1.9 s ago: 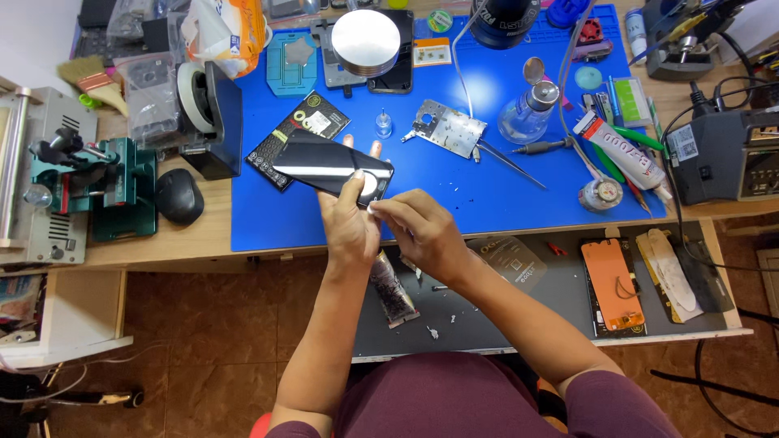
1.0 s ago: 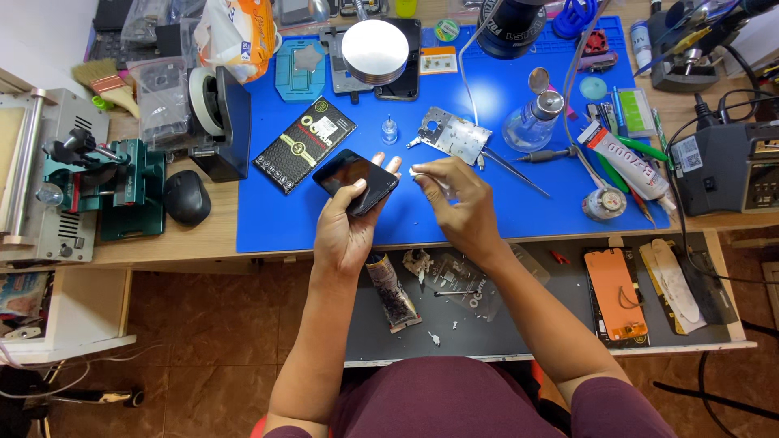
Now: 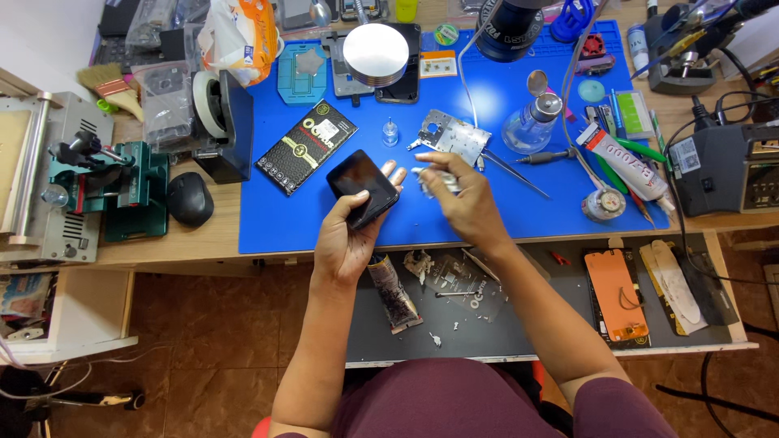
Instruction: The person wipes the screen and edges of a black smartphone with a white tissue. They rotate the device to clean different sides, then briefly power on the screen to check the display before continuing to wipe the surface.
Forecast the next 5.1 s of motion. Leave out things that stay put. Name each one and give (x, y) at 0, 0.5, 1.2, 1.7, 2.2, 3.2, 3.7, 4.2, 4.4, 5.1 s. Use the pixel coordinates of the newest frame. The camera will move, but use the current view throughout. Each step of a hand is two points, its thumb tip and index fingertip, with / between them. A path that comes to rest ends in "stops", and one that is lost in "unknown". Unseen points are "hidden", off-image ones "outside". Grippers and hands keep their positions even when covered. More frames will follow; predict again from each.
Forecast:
black smartphone: (363, 189) (370, 196) (382, 204) (371, 202) (385, 188) (393, 191) (405, 191) stops
white tissue: (436, 181) (466, 187) (428, 171) (417, 187) (408, 200) (410, 195) (399, 199) (417, 182) (424, 175) (441, 197)
left hand: (377, 186)/(372, 178) (372, 204)/(379, 188) (376, 211)/(382, 183) (373, 209)/(367, 183) (386, 204)/(381, 195) (405, 196)/(401, 181) (407, 202)/(404, 189) (411, 200)/(410, 188) (419, 198)/(416, 183) (415, 196)/(413, 182)
right hand: (424, 181)/(416, 166) (450, 178)/(443, 178) (431, 179)/(423, 172) (410, 291)/(391, 304) (412, 208)/(404, 202) (412, 209)/(404, 205) (403, 216)/(396, 200) (413, 217)/(400, 198) (434, 191)/(423, 176) (424, 186)/(421, 177)

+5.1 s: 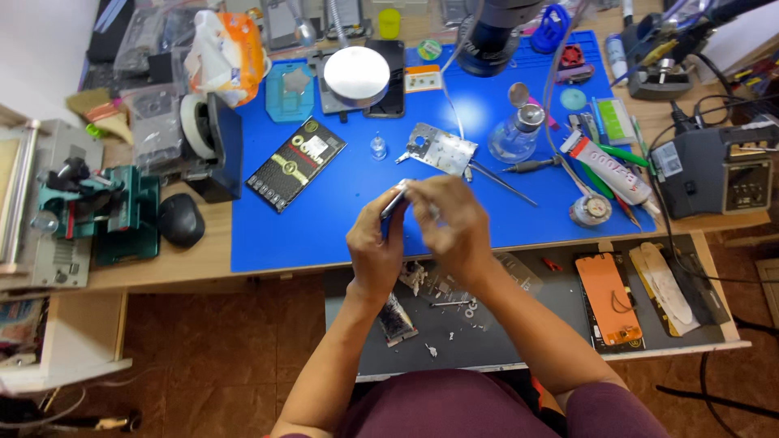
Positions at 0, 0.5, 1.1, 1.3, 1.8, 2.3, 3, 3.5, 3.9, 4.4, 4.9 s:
black smartphone: (393, 203) (391, 200) (389, 243) (383, 255) (379, 275) (380, 259) (391, 218) (401, 224) (405, 241) (406, 248) (399, 241)
white tissue: (428, 209) (431, 188) (411, 218) (410, 219) (407, 219) (405, 220) (405, 220) (405, 220) (405, 220) (405, 220) hidden
left hand: (404, 209)/(400, 195) (398, 208)/(393, 196) (392, 219)/(386, 211) (387, 221)/(384, 216) (381, 227)/(385, 237) (377, 217)/(378, 225) (384, 208)/(379, 201) (370, 201)/(389, 196) (349, 198)/(358, 200) (380, 215)/(380, 199) (359, 202)/(361, 212)
right hand: (411, 199)/(407, 191) (426, 183)/(417, 178) (402, 203)/(398, 197) (389, 213)/(402, 214) (388, 196)/(399, 226) (419, 188)/(427, 231) (395, 229)/(399, 229) (406, 226)/(406, 221) (406, 223)/(400, 224) (401, 221)/(396, 234) (395, 217)/(391, 225)

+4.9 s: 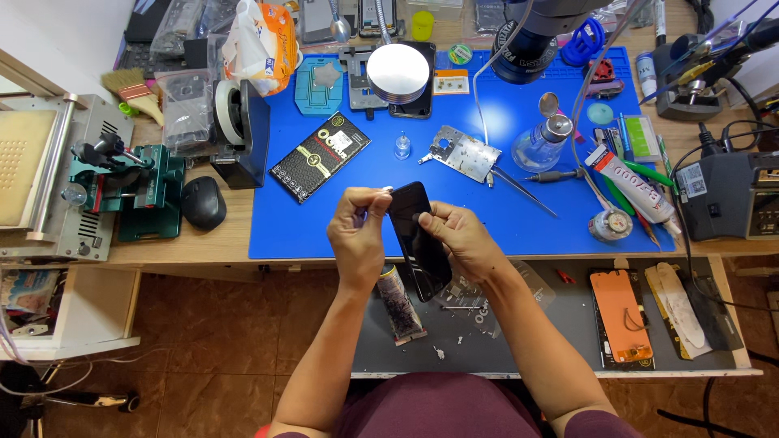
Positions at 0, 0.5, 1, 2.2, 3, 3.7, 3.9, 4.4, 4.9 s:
black smartphone: (420, 241) (428, 238) (415, 245) (397, 231) (404, 233) (412, 226) (409, 227) (407, 233) (414, 224)
left hand: (386, 199)/(387, 209) (381, 202)/(380, 166) (389, 196)/(391, 203) (380, 204)/(383, 202) (401, 208)/(397, 194) (295, 206)/(342, 233) (391, 217)/(369, 187) (383, 203)/(403, 223) (349, 205)/(330, 171)
right hand: (418, 216)/(413, 224) (430, 217)/(417, 229) (410, 228)/(403, 229) (414, 239)/(415, 211) (412, 238)/(425, 189) (424, 230)/(436, 187) (420, 231)/(433, 188) (417, 236)/(422, 196) (423, 223)/(425, 199)

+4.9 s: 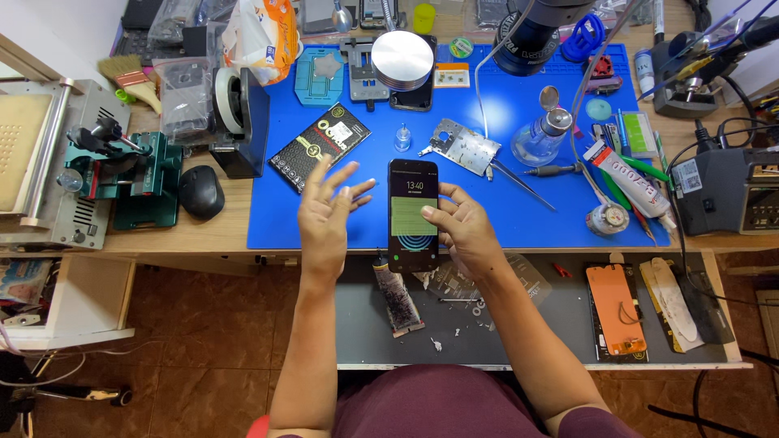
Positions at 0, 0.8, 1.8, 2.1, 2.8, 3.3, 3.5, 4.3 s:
black smartphone: (414, 215) (387, 222) (401, 230) (401, 232) (397, 235) (390, 236) (390, 225) (410, 210)
left hand: (349, 195)/(330, 161) (371, 204)/(379, 194) (392, 214)/(391, 193) (395, 217)/(393, 194) (391, 213)/(387, 197) (382, 210)/(396, 209) (371, 205)/(384, 204) (409, 240)/(405, 217)
right hand: (423, 214)/(425, 191) (430, 207)/(428, 203) (409, 207)/(414, 198) (413, 208)/(415, 203) (425, 213)/(416, 200) (424, 219)/(419, 218) (437, 208)/(430, 233) (423, 191)/(436, 136)

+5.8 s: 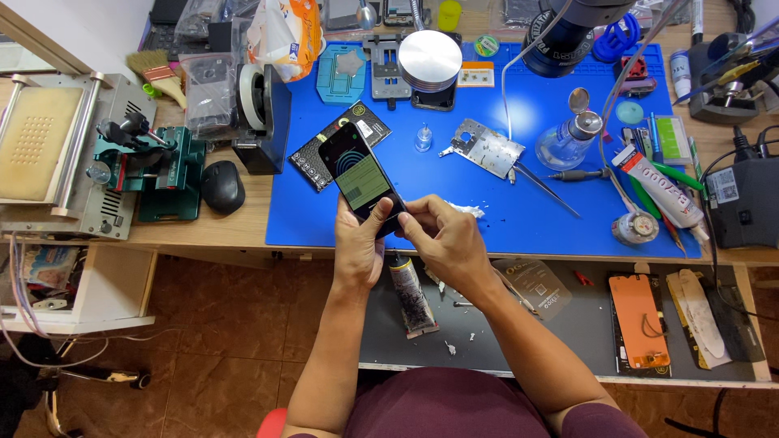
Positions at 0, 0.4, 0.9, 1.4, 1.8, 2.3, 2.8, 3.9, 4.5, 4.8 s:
black smartphone: (362, 180) (374, 182) (378, 178) (369, 178) (368, 139) (381, 155) (376, 154) (397, 169) (400, 176) (410, 182)
left hand: (389, 199)/(368, 187) (350, 201)/(367, 185) (358, 200)/(363, 174) (391, 202)/(358, 173) (342, 158)/(367, 159) (396, 170)/(360, 146) (393, 172)/(366, 150) (402, 201)/(378, 154) (408, 207)/(389, 158) (411, 213)/(405, 169)
right hand: (402, 224)/(400, 217) (421, 214)/(411, 209) (420, 212)/(417, 208) (410, 211)/(409, 209) (338, 174)/(344, 204) (234, 133)/(246, 140) (238, 152)/(247, 158) (440, 210)/(446, 186) (431, 212)/(438, 185) (425, 217)/(430, 186)

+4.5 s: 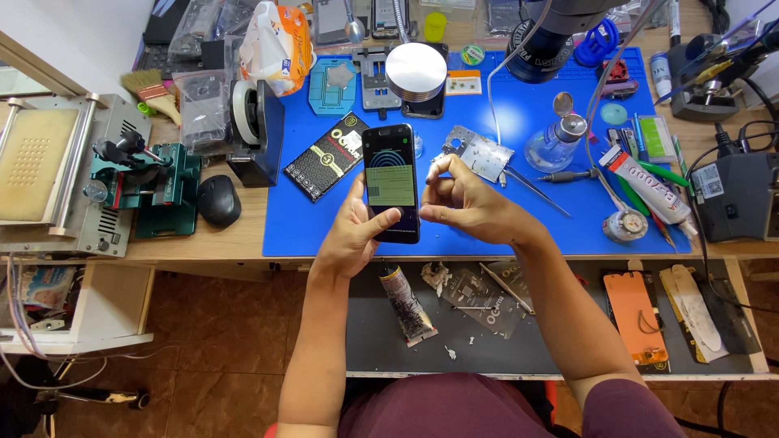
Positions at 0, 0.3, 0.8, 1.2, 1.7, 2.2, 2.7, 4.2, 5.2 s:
black smartphone: (391, 184) (401, 189) (376, 179) (362, 191) (370, 164) (362, 174) (362, 174) (386, 215) (393, 222)
left hand: (400, 213)/(380, 166) (403, 219)/(396, 177) (388, 200)/(368, 172) (282, 198)/(347, 187) (372, 178)/(347, 164) (359, 165)/(366, 163) (361, 167)/(369, 172) (384, 192)/(387, 191) (419, 209)/(402, 194)
right hand: (423, 218)/(428, 191) (417, 223)/(421, 192) (417, 199)/(413, 185) (400, 163)/(408, 127) (227, 152)/(247, 150) (229, 150)/(238, 155) (250, 179)/(257, 180) (447, 195)/(448, 189) (423, 204)/(422, 168)

